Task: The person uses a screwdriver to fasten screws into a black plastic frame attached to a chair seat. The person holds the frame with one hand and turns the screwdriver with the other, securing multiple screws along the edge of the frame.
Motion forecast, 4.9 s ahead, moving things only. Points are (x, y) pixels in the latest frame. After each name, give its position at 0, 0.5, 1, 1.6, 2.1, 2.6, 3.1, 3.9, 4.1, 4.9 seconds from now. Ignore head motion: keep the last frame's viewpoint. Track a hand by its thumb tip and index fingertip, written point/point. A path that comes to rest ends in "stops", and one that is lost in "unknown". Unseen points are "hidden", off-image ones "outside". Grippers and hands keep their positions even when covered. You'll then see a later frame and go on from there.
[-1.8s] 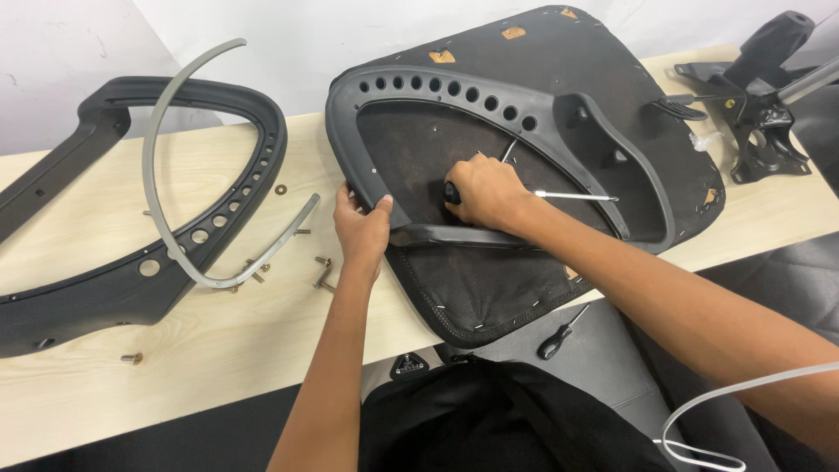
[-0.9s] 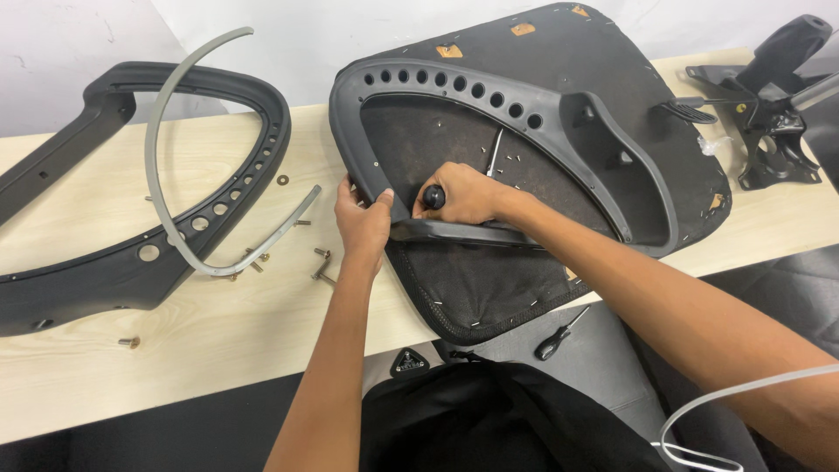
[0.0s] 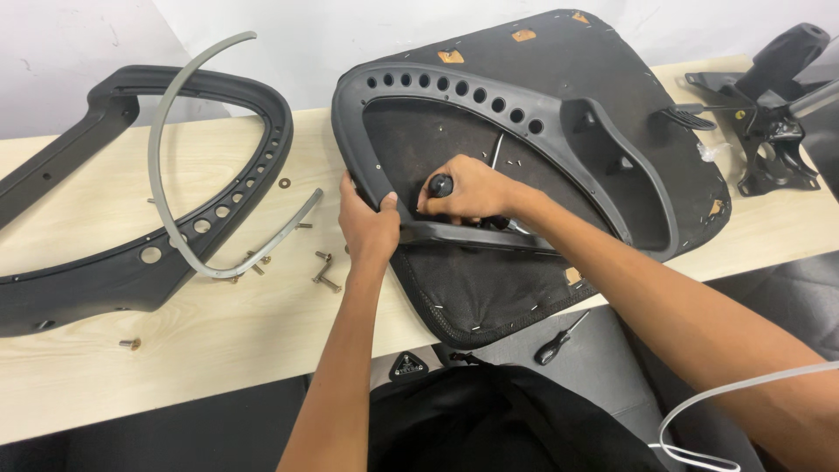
black-handled screwdriver: (482, 212) (496, 205) (504, 197) (506, 188) (506, 188) (505, 190) (473, 212) (464, 211) (470, 203) (459, 212)
small silver screw: hidden hidden (440, 182) (443, 174) (438, 169) (434, 180) (428, 225) hidden hidden hidden
left hand: (392, 193)/(348, 165) (391, 188)/(382, 171) (437, 188)/(438, 171) (439, 180)/(440, 174) (437, 171)/(432, 170) (420, 178)/(412, 173) (401, 210)/(379, 217) (393, 215)/(377, 210) stops
right hand: (428, 212)/(430, 214) (436, 207)/(440, 209) (438, 191)/(444, 186) (445, 182)/(458, 176) (444, 174)/(457, 171) (440, 182)/(455, 174) (438, 223)/(438, 208) (424, 223)/(423, 199) (426, 223)/(420, 202) (422, 224)/(419, 218)

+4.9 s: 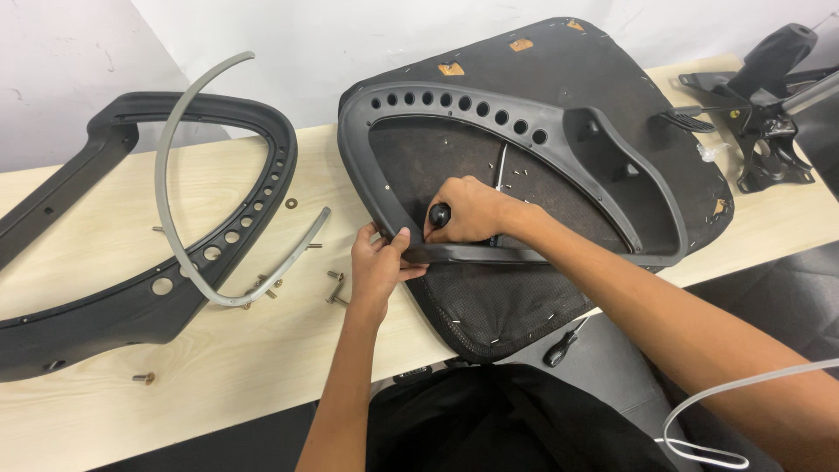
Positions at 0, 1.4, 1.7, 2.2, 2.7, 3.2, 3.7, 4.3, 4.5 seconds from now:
black-handled screwdriver: (472, 226) (480, 175) (476, 178) (479, 178) (482, 193) (494, 215) (505, 220) stops
left hand: (405, 230)/(388, 225) (409, 230)/(387, 226) (408, 229)/(385, 226) (409, 229)/(386, 226) (409, 228)/(386, 226) (420, 236)/(393, 230) (425, 241)/(393, 228) stops
right hand: (436, 239)/(432, 233) (460, 168)/(489, 128) (456, 173)/(480, 126) (458, 173)/(485, 128) (465, 207)/(490, 163) (485, 242)/(505, 197) (491, 234)/(534, 182) (502, 233)/(523, 188) (501, 229)/(521, 182)

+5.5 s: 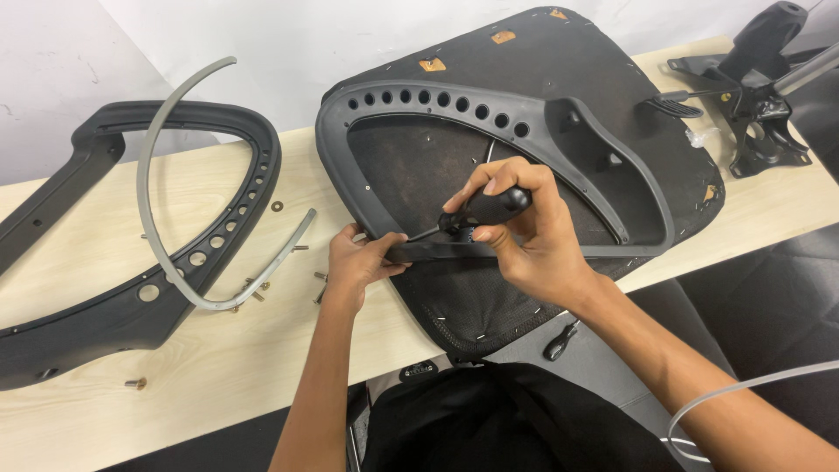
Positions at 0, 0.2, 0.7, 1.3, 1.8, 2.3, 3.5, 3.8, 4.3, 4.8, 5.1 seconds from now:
black-handled screwdriver: (469, 215) (467, 218) (471, 220) (470, 223) (454, 206) (451, 200) (422, 216) (407, 198) (415, 191) (419, 196) (407, 188)
black plastic armrest frame with holes: (516, 134) (517, 133) (517, 137) (516, 137) (518, 134) (520, 137) (511, 137) (506, 128) (508, 127) (505, 131) (504, 122)
left hand: (403, 238)/(379, 231) (404, 238)/(381, 229) (404, 240)/(380, 231) (403, 240)/(382, 233) (392, 236)/(374, 232) (389, 245)/(387, 231) stops
right hand: (466, 237)/(487, 189) (461, 239)/(481, 195) (464, 239)/(487, 198) (462, 242)/(483, 201) (442, 224)/(451, 163) (450, 206)/(450, 134) (405, 222)/(437, 189) (401, 213)/(425, 157) (407, 187)/(440, 147) (414, 179)/(450, 159) (418, 203)/(440, 152)

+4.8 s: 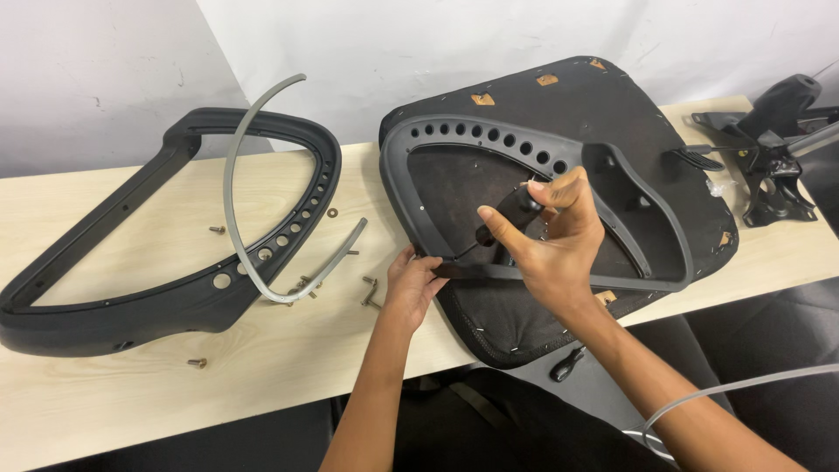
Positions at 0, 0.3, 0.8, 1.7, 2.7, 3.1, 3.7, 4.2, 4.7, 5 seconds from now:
right hand: (491, 211)/(528, 198) (503, 233)/(527, 195) (480, 227)/(517, 194) (503, 226)/(526, 182) (482, 227)/(505, 191) (493, 213)/(533, 193) (487, 230)/(519, 191) (490, 224)/(509, 182) (483, 219)/(523, 181) (499, 223)/(522, 177)

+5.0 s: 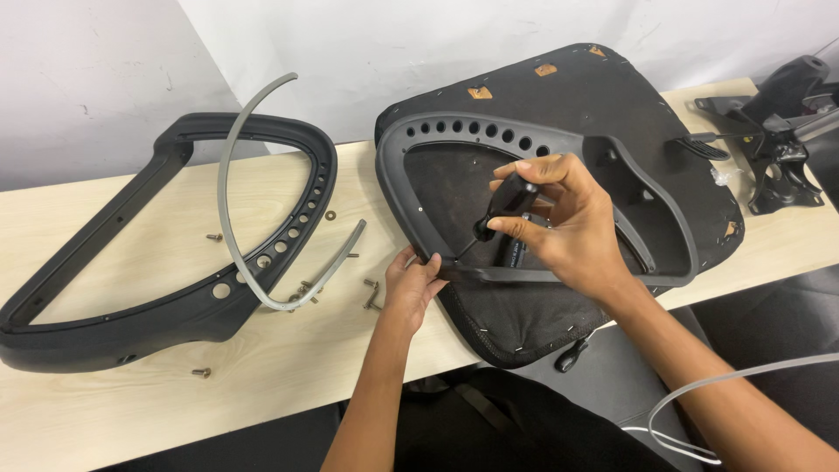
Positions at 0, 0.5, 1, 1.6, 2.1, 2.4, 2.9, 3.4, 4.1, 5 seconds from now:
black-handled screwdriver: (494, 218) (490, 213) (478, 218) (491, 214) (499, 222) (499, 208) (495, 209) (482, 221) (487, 225) (483, 231)
right hand: (494, 227)/(516, 179) (474, 209)/(513, 173) (464, 236)/(476, 188) (483, 232)/(508, 180) (483, 206)/(533, 182) (499, 216)/(533, 172) (478, 216)/(516, 168) (466, 230)/(498, 193) (478, 228)/(511, 190) (479, 247)/(504, 197)

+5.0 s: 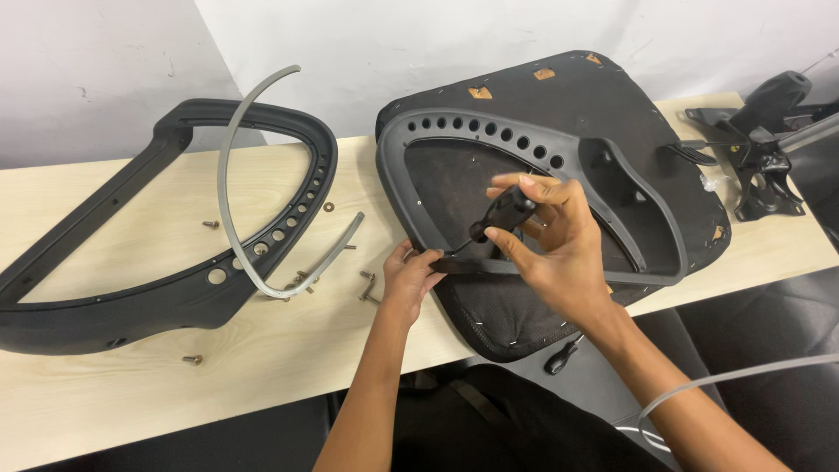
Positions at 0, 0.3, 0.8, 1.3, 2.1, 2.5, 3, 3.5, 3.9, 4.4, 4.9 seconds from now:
black-handled screwdriver: (492, 222) (484, 224) (498, 221) (487, 222) (490, 207) (485, 208) (494, 201) (493, 218) (504, 218) (513, 230) (519, 233)
right hand: (487, 238)/(515, 189) (471, 229)/(500, 194) (484, 212)/(530, 193) (474, 229)/(504, 192) (485, 219)/(509, 167) (473, 199)/(517, 183) (491, 203)/(527, 156) (489, 231)/(496, 182) (494, 218)/(522, 171) (518, 251)/(511, 220) (528, 246)/(533, 226)

